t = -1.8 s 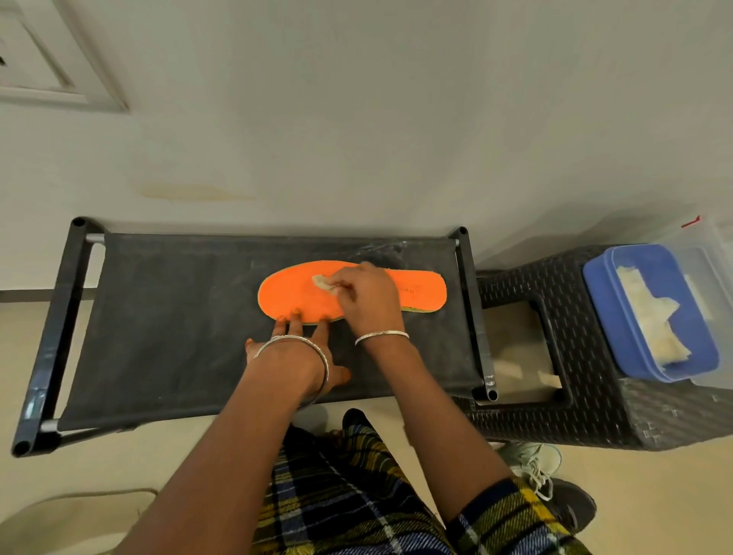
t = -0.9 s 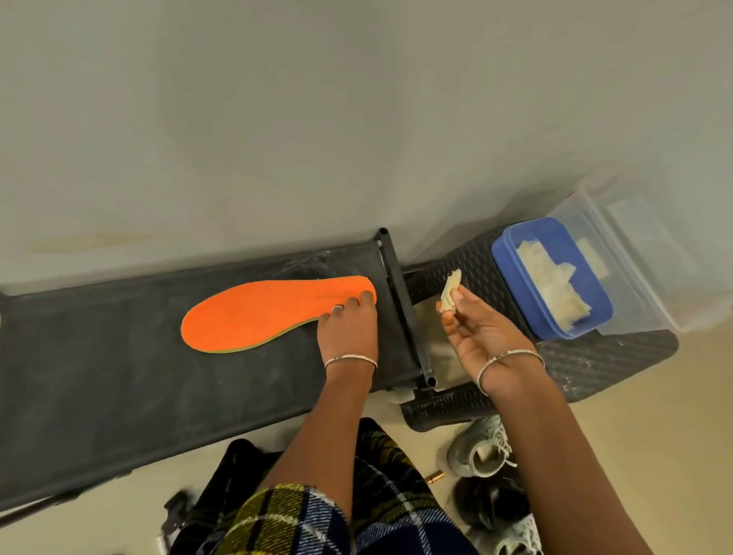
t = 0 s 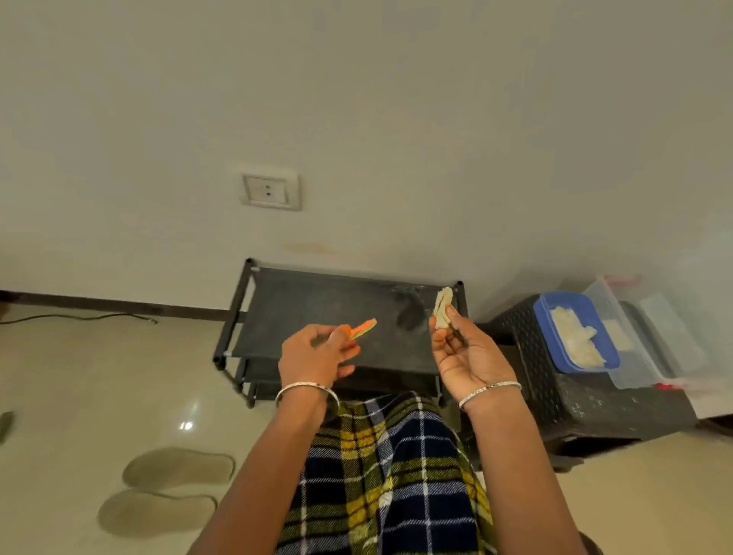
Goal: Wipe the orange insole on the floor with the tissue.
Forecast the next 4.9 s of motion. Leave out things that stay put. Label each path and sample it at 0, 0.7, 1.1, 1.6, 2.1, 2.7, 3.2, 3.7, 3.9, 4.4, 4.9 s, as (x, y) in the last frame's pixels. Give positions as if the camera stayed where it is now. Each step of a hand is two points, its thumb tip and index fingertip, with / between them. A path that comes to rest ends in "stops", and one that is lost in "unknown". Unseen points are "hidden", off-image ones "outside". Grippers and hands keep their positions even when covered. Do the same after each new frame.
orange insole: (359, 331) outside outside outside outside stops
folded white tissue: (442, 307) (36, 512) outside (61, 491) (55, 471) (46, 502) (21, 514) (18, 512) (14, 520) (13, 531) (57, 505)
left hand: (347, 328)/(343, 332) outside outside outside outside outside outside outside outside outside outside
right hand: (446, 312)/(438, 307) (34, 520)/(35, 504) outside (65, 490)/(58, 491) (57, 470)/(52, 466) (48, 501)/(48, 498) (21, 515)/(25, 510) (19, 509)/(21, 506) (16, 516)/(13, 514) (16, 527)/(12, 522) (60, 502)/(53, 497)

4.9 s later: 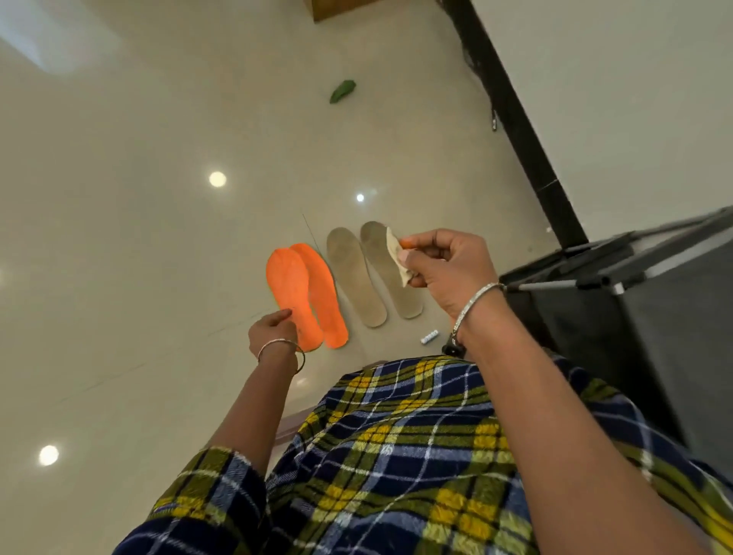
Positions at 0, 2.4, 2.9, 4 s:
orange insole: (293, 296) outside outside outside
folded white tissue: (397, 255) outside outside outside
left hand: (288, 328)/(290, 311) outside outside outside
right hand: (400, 256)/(403, 246) outside outside outside

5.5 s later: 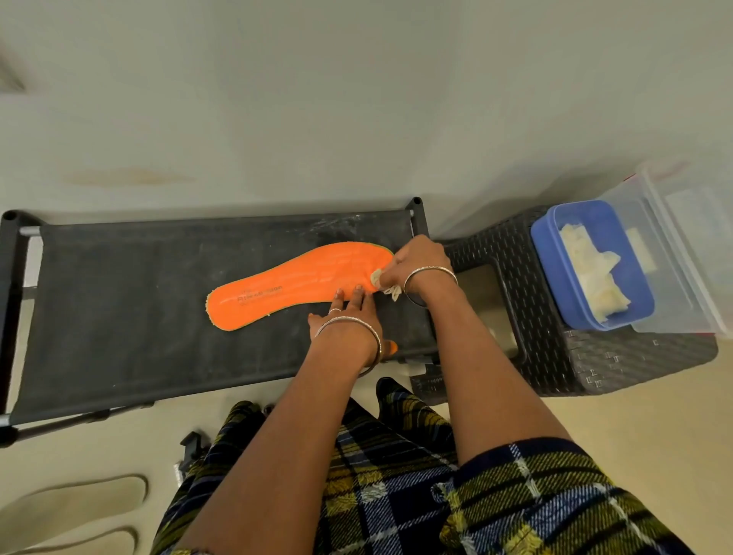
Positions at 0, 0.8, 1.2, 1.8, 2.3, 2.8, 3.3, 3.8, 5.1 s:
folded white tissue: (381, 281) (384, 274) (386, 269) (374, 282) (386, 269) (391, 268) (373, 287) (386, 253) (383, 264)
right hand: (376, 285)/(387, 278) (381, 276)/(389, 270) (381, 272)/(386, 266) (374, 286)/(376, 280) (382, 273)/(388, 267) (382, 271)/(395, 262) (366, 289)/(375, 281) (391, 257)/(387, 255) (387, 263)/(383, 262)

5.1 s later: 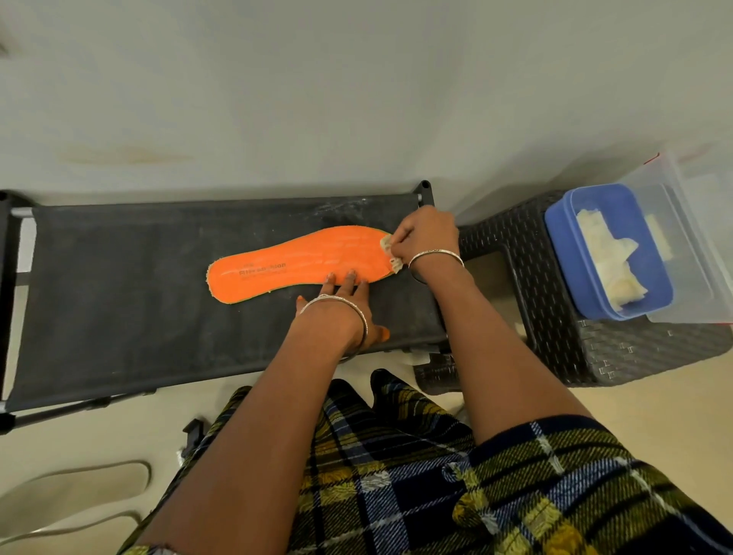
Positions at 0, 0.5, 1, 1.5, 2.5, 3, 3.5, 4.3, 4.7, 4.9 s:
folded white tissue: (389, 251) (376, 265) (391, 250) (387, 258) (389, 253) (375, 267) (389, 253) (385, 255) (378, 255) (388, 269)
right hand: (393, 250)/(389, 249) (384, 266)/(378, 264) (395, 249)/(394, 248) (391, 258)/(392, 257) (392, 251)/(392, 249) (374, 262)/(382, 253) (388, 251)/(395, 243) (384, 251)/(389, 247) (380, 250)/(384, 244) (385, 266)/(398, 255)

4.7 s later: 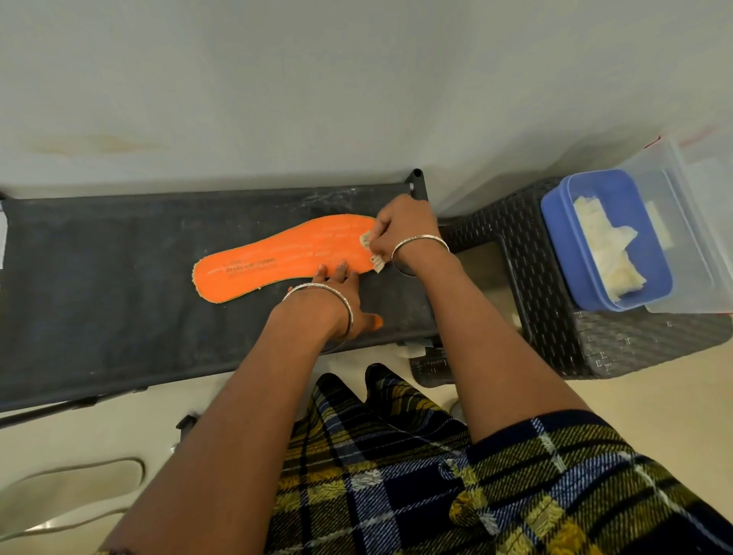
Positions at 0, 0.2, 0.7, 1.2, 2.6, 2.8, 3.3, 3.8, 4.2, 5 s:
folded white tissue: (370, 247) (381, 261) (364, 220) (358, 206) (331, 218) (371, 206) (361, 207) (344, 208) (370, 205) (354, 206)
left hand: (378, 319)/(353, 265) (376, 318)/(352, 265) (375, 318)/(353, 260) (371, 318)/(350, 261) (367, 319)/(350, 260) (362, 320)/(343, 263) stops
right hand: (372, 241)/(377, 236) (378, 258)/(392, 246) (371, 221)/(365, 216) (367, 206)/(359, 201) (345, 218)/(341, 222) (382, 207)/(379, 207) (376, 203)/(368, 204) (361, 205)/(352, 208) (382, 199)/(380, 201) (373, 202)/(365, 202)

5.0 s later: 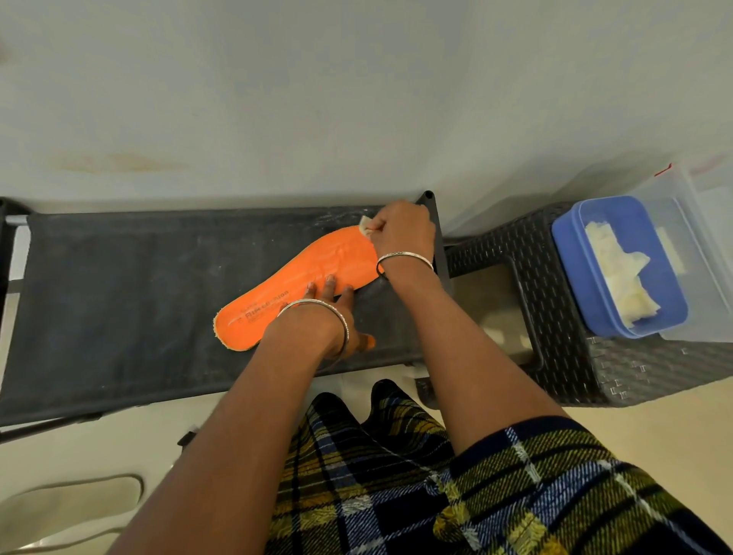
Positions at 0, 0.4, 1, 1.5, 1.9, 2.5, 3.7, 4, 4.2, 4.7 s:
folded white tissue: (365, 225) (344, 231) (385, 225) (370, 250) (368, 258) (407, 230) (363, 274) (369, 256) (369, 254) (381, 253)
right hand: (384, 222)/(376, 222) (363, 229)/(354, 229) (398, 223)/(395, 223) (375, 246)/(378, 245) (371, 257)/(376, 251) (406, 232)/(405, 225) (365, 272)/(366, 270) (373, 256)/(371, 254) (364, 250)/(372, 252) (381, 251)/(387, 244)

